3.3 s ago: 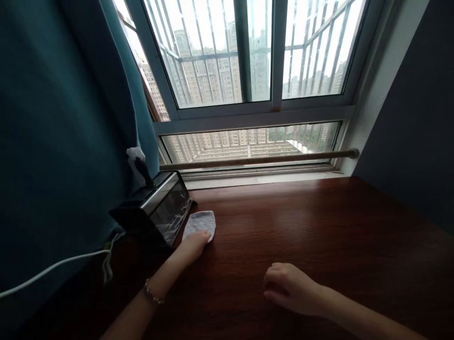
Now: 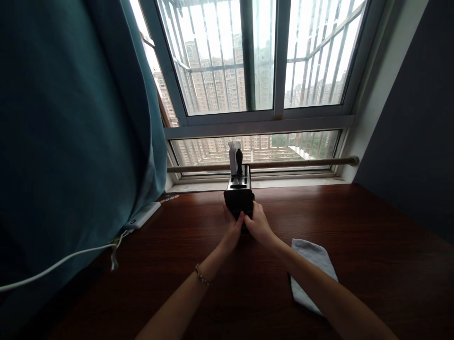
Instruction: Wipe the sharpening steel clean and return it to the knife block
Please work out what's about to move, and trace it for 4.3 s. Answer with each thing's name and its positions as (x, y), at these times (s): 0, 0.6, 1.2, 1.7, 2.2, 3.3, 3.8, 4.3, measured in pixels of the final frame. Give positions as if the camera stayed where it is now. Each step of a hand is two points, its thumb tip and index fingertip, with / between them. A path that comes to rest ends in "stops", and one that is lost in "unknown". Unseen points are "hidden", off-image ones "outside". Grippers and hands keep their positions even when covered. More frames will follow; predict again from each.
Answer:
white and black cleaning cloth: (314, 269) (310, 270) (303, 255) (305, 256) (311, 250) (287, 228) (306, 215) (324, 207)
black-handled sharpening steel: (240, 170) (240, 170) (242, 171) (241, 155) (231, 111) (283, 234) (281, 233) (289, 233)
left hand: (241, 211)/(228, 200) (229, 197)/(228, 192) (249, 156)/(237, 158) (243, 136)/(234, 138) (203, 80)/(208, 92) (273, 243)/(272, 249) (269, 242)/(269, 251) (277, 248)/(277, 250)
right hand: (246, 214)/(247, 202) (289, 269)/(287, 259) (300, 245)/(301, 253) (301, 246)/(303, 255) (309, 239)/(304, 241) (285, 233)/(287, 230) (309, 209)/(308, 210) (335, 198)/(330, 200)

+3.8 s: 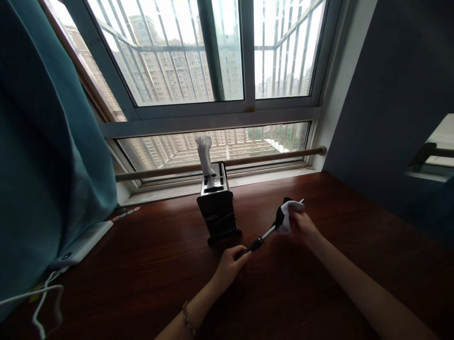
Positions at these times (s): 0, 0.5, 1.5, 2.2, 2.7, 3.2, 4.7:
white and black cleaning cloth: (287, 215) (303, 204) (321, 201) (329, 202) (349, 193) (273, 245) (309, 202)
black-handled sharpening steel: (262, 238) (270, 239) (276, 252) (274, 260) (258, 244) (275, 247) (263, 241)
left hand: (251, 251)/(252, 260) (259, 260)/(259, 260) (259, 272)/(260, 292) (248, 279)/(250, 303) (241, 266)/(240, 285) (252, 278)/(256, 266) (249, 257)/(244, 274)
right hand: (289, 207)/(288, 207) (312, 193)/(307, 194) (335, 186)/(323, 184) (340, 185)/(325, 184) (360, 181)/(352, 179) (272, 238)/(270, 236) (312, 193)/(313, 192)

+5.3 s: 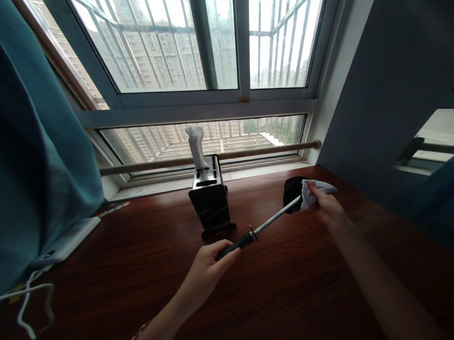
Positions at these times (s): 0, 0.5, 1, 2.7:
white and black cleaning cloth: (306, 194) (311, 193) (296, 198) (258, 256)
black-handled sharpening steel: (255, 232) (250, 233) (239, 225) (251, 230)
left hand: (239, 251)/(235, 261) (226, 245)/(228, 265) (224, 247)/(224, 262) (237, 248)/(237, 265)
right hand: (308, 183)/(310, 183) (307, 184)/(312, 181) (295, 192)/(296, 189) (257, 248)/(257, 241)

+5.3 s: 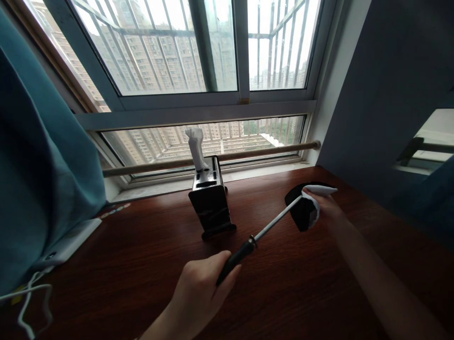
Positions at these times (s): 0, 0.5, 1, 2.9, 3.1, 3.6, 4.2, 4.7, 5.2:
white and black cleaning cloth: hidden (313, 196) (272, 235) hidden hidden (285, 227) (274, 241) stops
black-handled sharpening steel: (255, 240) (251, 237) (255, 235) (258, 238) (263, 239) (231, 241) (196, 112) (176, 100) (178, 104)
left hand: (235, 270)/(234, 267) (234, 259)/(232, 269) (235, 260)/(236, 253) (229, 272)/(237, 251) (229, 280)/(241, 257) (195, 272)/(205, 242) (182, 72)/(178, 87) (174, 62)/(164, 73) (174, 70)/(167, 74)

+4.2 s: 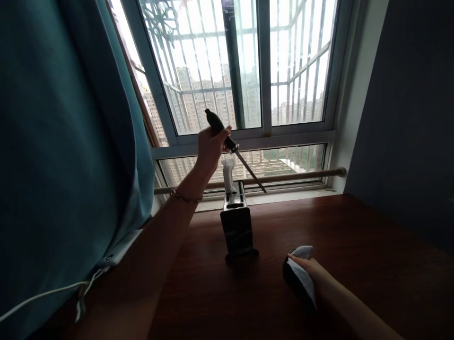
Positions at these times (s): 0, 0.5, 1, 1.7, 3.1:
black-handled sharpening steel: (236, 151) (221, 142) (222, 144) (227, 147) (235, 185)
left hand: (231, 128)/(227, 137) (223, 119)/(216, 126) (223, 123)/(218, 127) (227, 128)/(221, 125) (241, 174)/(230, 174)

